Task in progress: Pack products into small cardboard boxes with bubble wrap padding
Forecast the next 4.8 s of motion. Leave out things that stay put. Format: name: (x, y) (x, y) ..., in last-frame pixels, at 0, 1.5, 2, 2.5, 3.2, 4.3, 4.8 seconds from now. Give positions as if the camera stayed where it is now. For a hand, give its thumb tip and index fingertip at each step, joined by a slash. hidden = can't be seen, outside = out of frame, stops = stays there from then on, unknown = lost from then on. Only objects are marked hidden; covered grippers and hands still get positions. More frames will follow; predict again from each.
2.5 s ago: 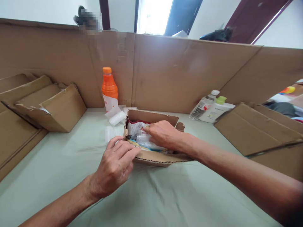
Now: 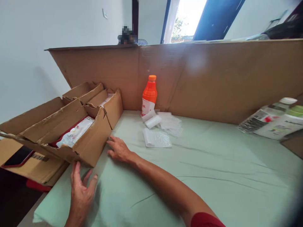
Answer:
cardboard box with white carton: outside outside outside outside (229, 196) (226, 215) outside
left hand: (93, 173)/(78, 161) (168, 146)/(161, 134) (167, 147)/(166, 135) (182, 216)/(184, 196) outside outside/(163, 205) outside/(169, 209)
right hand: (108, 153)/(107, 143) (177, 154)/(175, 154) unknown

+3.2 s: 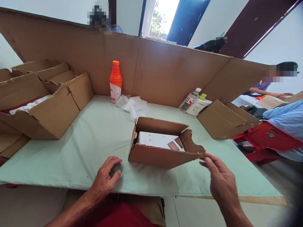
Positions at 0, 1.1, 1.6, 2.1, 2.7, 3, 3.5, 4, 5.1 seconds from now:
cardboard box with white carton: (163, 145) (146, 142) (146, 143) (163, 140) (170, 117) (169, 117) (170, 116) (166, 115) (166, 115)
bubble wrap piece: (123, 102) (123, 102) (123, 102) (123, 102) (123, 102) (124, 104) (122, 128) (123, 130) (119, 143)
left hand: (119, 171)/(123, 162) (119, 165)/(117, 149) (118, 166)/(120, 150) (131, 154)/(133, 138) (136, 123)/(138, 115) (126, 108)/(126, 106) (111, 130)/(115, 128) (117, 145)/(121, 137) (111, 136)/(116, 132)
right hand: (204, 154)/(199, 152) (147, 137)/(141, 139) (140, 129)/(136, 129) unknown

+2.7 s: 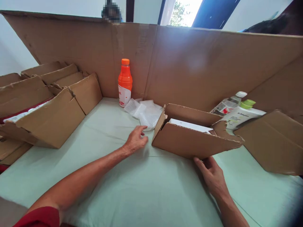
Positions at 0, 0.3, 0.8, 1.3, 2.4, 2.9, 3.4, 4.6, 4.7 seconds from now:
bubble wrap piece: (133, 107) (134, 108) (128, 139) (127, 144) (119, 163) (119, 159) (120, 155) (115, 174) (115, 182)
left hand: (145, 136)/(148, 126) (135, 114)/(135, 112) (113, 143)/(118, 140) (118, 164)/(124, 154) (110, 155)/(118, 146) (104, 181)/(112, 157) (108, 176)/(113, 160) (103, 196)/(112, 181) (101, 193)/(111, 177)
right hand: (195, 154)/(198, 153) (194, 155)/(197, 155) (193, 155)/(196, 155) (207, 174)/(209, 167) (121, 198)/(114, 201) (123, 174)/(121, 173) (122, 186)/(117, 181) (123, 199)/(117, 188) (124, 196)/(119, 185)

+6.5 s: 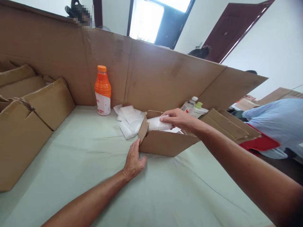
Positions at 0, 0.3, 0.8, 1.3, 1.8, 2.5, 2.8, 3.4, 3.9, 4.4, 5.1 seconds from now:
cardboard box with white carton: (167, 136) (165, 137) (164, 137) (169, 137) (185, 150) (72, 143) (71, 128) (70, 102) (66, 104) stops
cardboard box with white carton: (230, 126) (230, 126) (230, 126) (230, 126) (230, 126) (230, 126) (230, 126) (230, 126) (230, 126) (230, 126) (230, 134)
bubble wrap piece: (159, 124) (150, 124) (152, 128) (153, 131) (153, 131) (153, 131) hidden hidden hidden hidden hidden
left hand: (144, 157)/(141, 139) (143, 157)/(141, 139) (143, 157)/(141, 139) (142, 157)/(141, 139) (156, 169)/(152, 145) (70, 194)/(54, 169) (77, 171)/(69, 153) (75, 131)/(69, 122) (80, 132)/(77, 124) (83, 136)/(80, 130) outside/(167, 222)
right hand: (161, 120)/(161, 123) (150, 124)/(150, 124) (147, 123)/(146, 124) (199, 142)/(200, 134) (192, 160)/(192, 150) (101, 147)/(105, 128) (85, 160)/(93, 130) (81, 126)/(87, 116) (80, 126)/(85, 116) (99, 151)/(100, 141) (232, 127)/(239, 124)

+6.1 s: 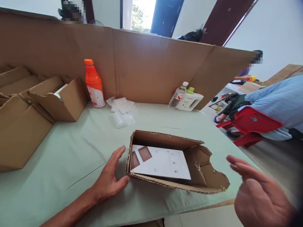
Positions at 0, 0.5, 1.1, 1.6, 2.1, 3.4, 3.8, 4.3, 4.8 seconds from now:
cardboard box with white carton: (170, 164) (117, 143) (91, 126) (89, 128) (103, 125) (122, 112) stops
bubble wrap piece: (124, 120) (127, 117) (131, 112) (151, 141) (151, 141) (146, 153) (134, 168) (127, 172) (127, 165)
left hand: (127, 175)/(125, 148) (105, 159)/(101, 142) (80, 144)/(70, 134) (78, 145)/(71, 135) (84, 147)/(82, 138) (113, 157)/(111, 139) (125, 197)/(132, 173) (117, 193)/(124, 195) (120, 179)/(125, 163)
right hand: (233, 173)/(225, 162) (156, 148)/(150, 141) (124, 119)/(125, 120) (162, 163)/(159, 151) (129, 145)/(128, 130) (148, 164)/(147, 165) (133, 199)/(133, 197) (140, 174)/(135, 168) (134, 190)/(128, 183)

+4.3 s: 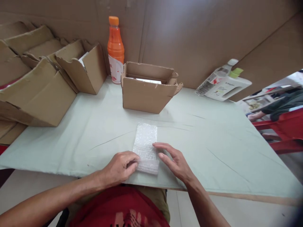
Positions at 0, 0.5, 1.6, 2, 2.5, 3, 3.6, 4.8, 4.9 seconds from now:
bubble wrap piece: (146, 149) (146, 143) (140, 150) (137, 149) (136, 155) (143, 157) (154, 129) hidden hidden
left hand: (136, 163)/(141, 166) (138, 152)/(145, 141) (133, 152)/(137, 145) (127, 153)/(129, 140) (126, 156)/(134, 143) (133, 162)/(141, 140) (136, 125)/(139, 119) (122, 107)/(117, 94) (123, 105)/(118, 92)
right hand: (158, 153)/(153, 147) (150, 164)/(145, 158) (150, 163)/(147, 155) (145, 154)/(141, 148) (141, 158)/(141, 155) (148, 159)/(146, 148) (167, 128)/(164, 125) (172, 107)/(175, 97) (170, 106)/(173, 97)

